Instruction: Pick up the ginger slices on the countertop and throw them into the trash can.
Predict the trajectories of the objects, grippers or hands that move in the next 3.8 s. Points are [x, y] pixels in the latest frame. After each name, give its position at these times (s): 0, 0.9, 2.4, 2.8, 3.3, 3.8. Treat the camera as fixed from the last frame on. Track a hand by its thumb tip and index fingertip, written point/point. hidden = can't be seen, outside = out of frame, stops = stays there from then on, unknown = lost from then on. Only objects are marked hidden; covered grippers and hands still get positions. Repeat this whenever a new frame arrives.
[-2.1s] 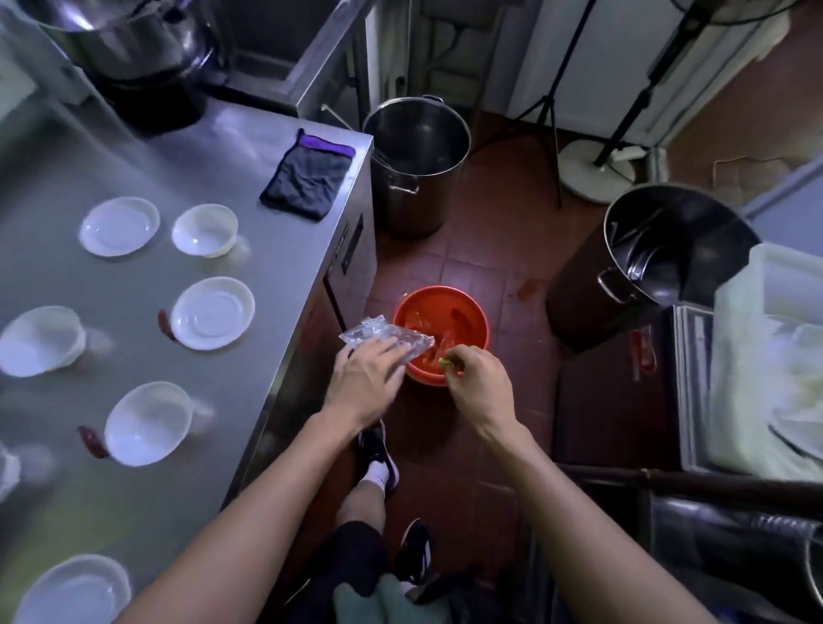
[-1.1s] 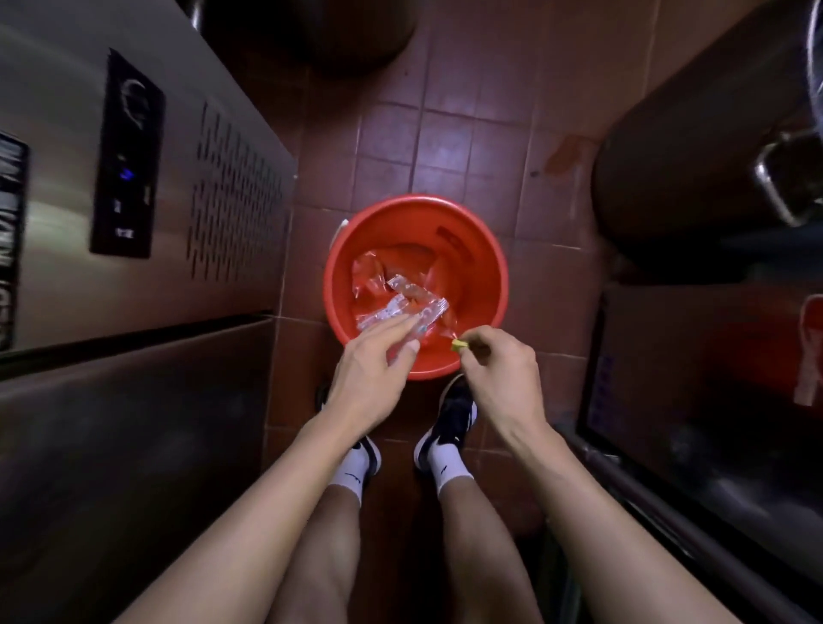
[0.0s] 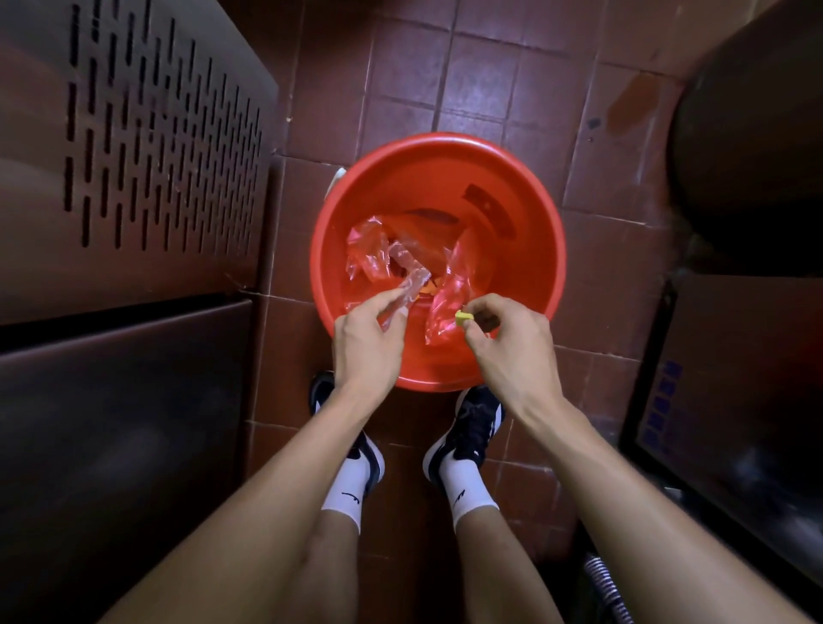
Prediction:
clear plastic wrapper: [409, 274] [418, 248] [418, 248] [418, 248] hidden hidden
small yellow-green vegetable scrap: [464, 315] [426, 300] hidden hidden hidden hidden
left hand: [400, 305]/[400, 284] [390, 323]/[387, 287] [389, 344]/[394, 305] [399, 346]/[402, 303] [312, 401]/[311, 295] unknown
right hand: [467, 316]/[463, 312] [432, 303]/[427, 296] [489, 321]/[502, 296] [485, 322]/[493, 289] [470, 371]/[483, 306] unknown

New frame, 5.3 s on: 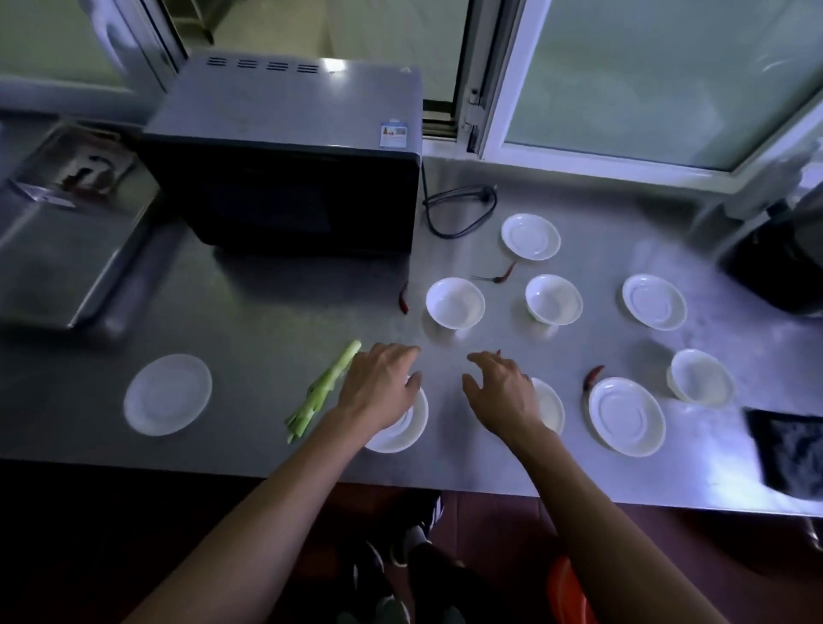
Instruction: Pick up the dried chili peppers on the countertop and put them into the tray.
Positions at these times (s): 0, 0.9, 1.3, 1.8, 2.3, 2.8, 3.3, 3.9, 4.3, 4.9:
dried red chili pepper: [498, 354] [486, 351] [481, 350] [488, 315] [440, 295] [423, 280] [335, 283] [50, 348] outside outside
dried red chili pepper: [403, 299] [403, 299] [403, 299] [403, 299] [406, 312] [386, 285] [283, 303] outside outside outside
left hand: [416, 371]/[412, 356] [446, 352]/[448, 342] [429, 335]/[433, 330] [403, 306]/[410, 306] [402, 298]/[409, 305] [379, 281]/[384, 277] [273, 305]/[278, 298] outside outside outside
right hand: [466, 376]/[469, 356] [488, 359]/[494, 365] [494, 350]/[486, 354] [497, 321]/[491, 313] [448, 298]/[441, 293] [429, 280]/[423, 274] [341, 286]/[330, 279] [56, 351]/[38, 349] outside outside

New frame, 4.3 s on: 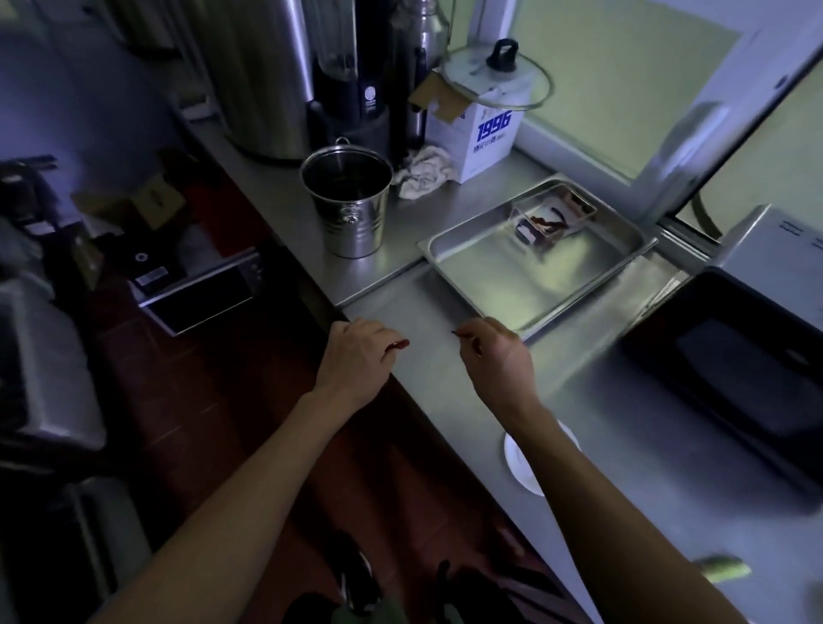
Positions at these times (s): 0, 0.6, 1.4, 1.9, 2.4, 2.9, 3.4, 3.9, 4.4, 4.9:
dried red chili pepper: [464, 336] [513, 268] [566, 219] [581, 207] [582, 214] [566, 198] hidden hidden hidden hidden
dried red chili pepper: [397, 345] [451, 271] [532, 215] [556, 212] [553, 227] hidden hidden hidden hidden hidden
left hand: [394, 345]/[402, 339] [451, 270]/[457, 265] [531, 204]/[537, 203] [553, 202]/[562, 199] [550, 212]/[558, 212] [537, 203]/[540, 204] [531, 207]/[536, 205] [542, 209]/[550, 204] [572, 264]/[587, 264] [628, 419]/[652, 419]
right hand: [470, 342]/[458, 333] [515, 272]/[508, 263] [569, 222]/[565, 216] [580, 207]/[579, 205] [581, 216]/[581, 211] [567, 200]/[564, 196] [559, 203]/[560, 200] [567, 225]/[571, 222] [598, 307]/[604, 306] [667, 491]/[693, 488]

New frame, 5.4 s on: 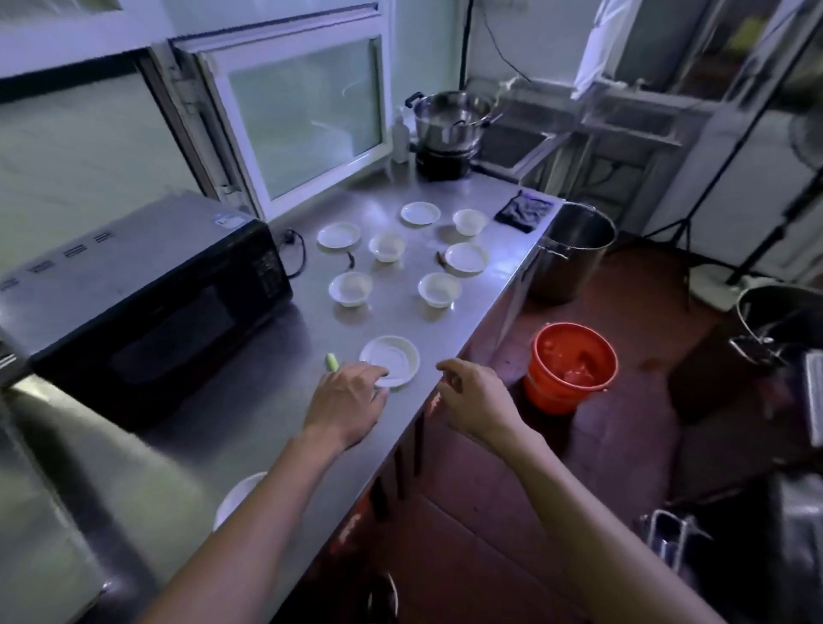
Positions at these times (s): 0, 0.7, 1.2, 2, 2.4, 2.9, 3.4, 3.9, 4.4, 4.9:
dried red chili pepper: [441, 260] [441, 260] [441, 260] [439, 257] [432, 259] [420, 241] [376, 232] [365, 234] [364, 232] [379, 233]
left hand: [385, 388]/[386, 369] [407, 276]/[405, 268] [417, 250]/[414, 245] [422, 254]/[417, 254] [413, 256]/[410, 256] [395, 251]/[393, 250] [354, 242]/[352, 244] [349, 254]/[349, 256] stops
right hand: [444, 385]/[437, 365] [445, 280]/[443, 271] [446, 253]/[445, 249] [443, 251]/[441, 256] [436, 253]/[436, 256] [423, 239]/[421, 239] [382, 229]/[377, 229] [369, 231]/[366, 231] [369, 228]/[364, 230] [384, 229]/[381, 230]

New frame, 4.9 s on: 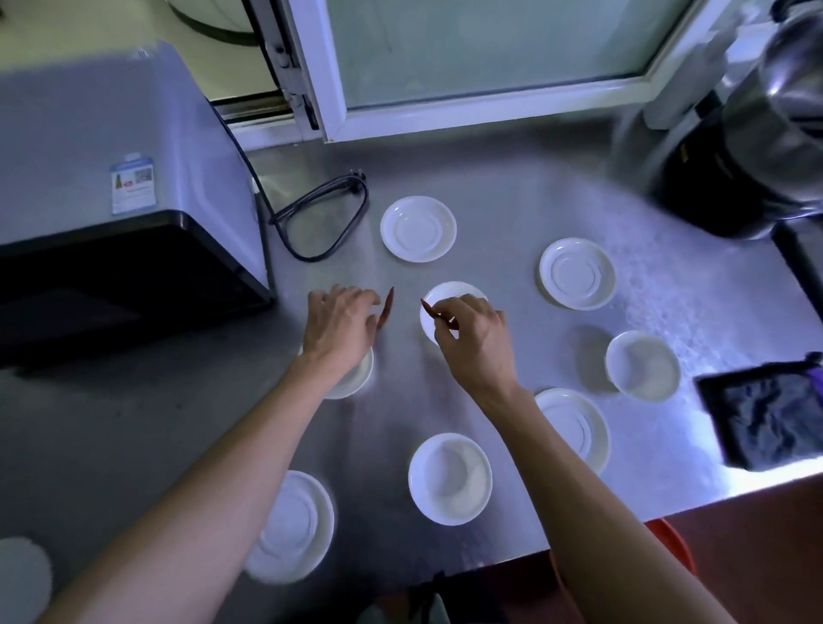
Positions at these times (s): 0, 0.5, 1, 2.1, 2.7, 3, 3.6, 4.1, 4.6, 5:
dried red chili pepper: [437, 314] [433, 305] [437, 290] outside outside outside outside outside outside outside
long-stemmed dried red chili pepper: [386, 310] [399, 313] [401, 296] [15, 533] outside outside outside outside outside outside
left hand: [370, 314]/[374, 302] [392, 306]/[385, 309] [381, 294]/[388, 300] outside outside outside outside outside outside outside
right hand: [444, 322]/[437, 318] [437, 312]/[432, 310] [442, 299]/[436, 296] [19, 531]/[1, 524] outside outside outside outside outside outside

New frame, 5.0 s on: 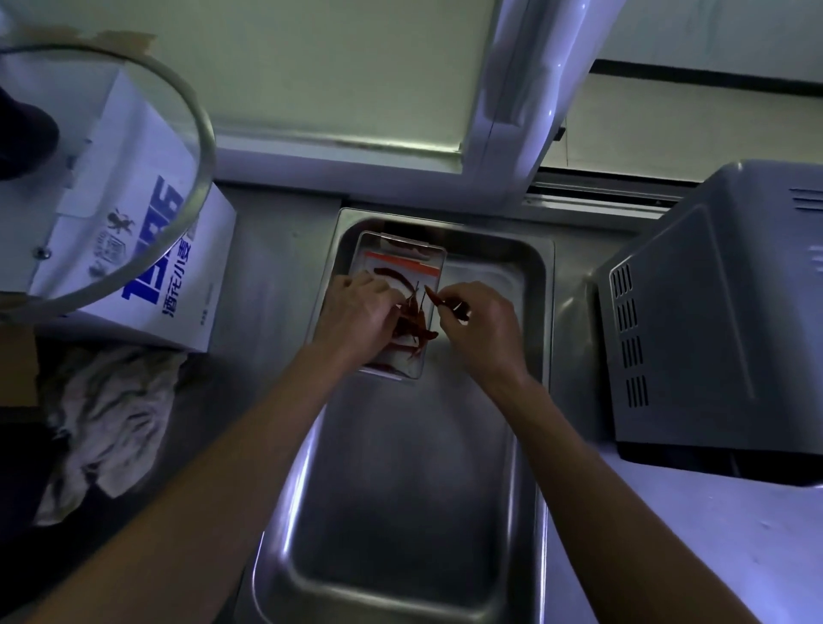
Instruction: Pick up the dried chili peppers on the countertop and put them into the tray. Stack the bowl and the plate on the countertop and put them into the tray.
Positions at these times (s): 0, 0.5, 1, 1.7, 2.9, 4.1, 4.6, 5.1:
dried red chili pepper: [441, 301] [392, 281] hidden hidden hidden hidden hidden hidden
left hand: [395, 310]/[399, 301] [354, 318]/[361, 306] [351, 329]/[357, 311] [508, 493]/[512, 455] outside outside outside outside
right hand: [442, 308]/[436, 298] [402, 292]/[390, 278] [410, 297]/[402, 283] [573, 507]/[570, 479] outside outside outside outside

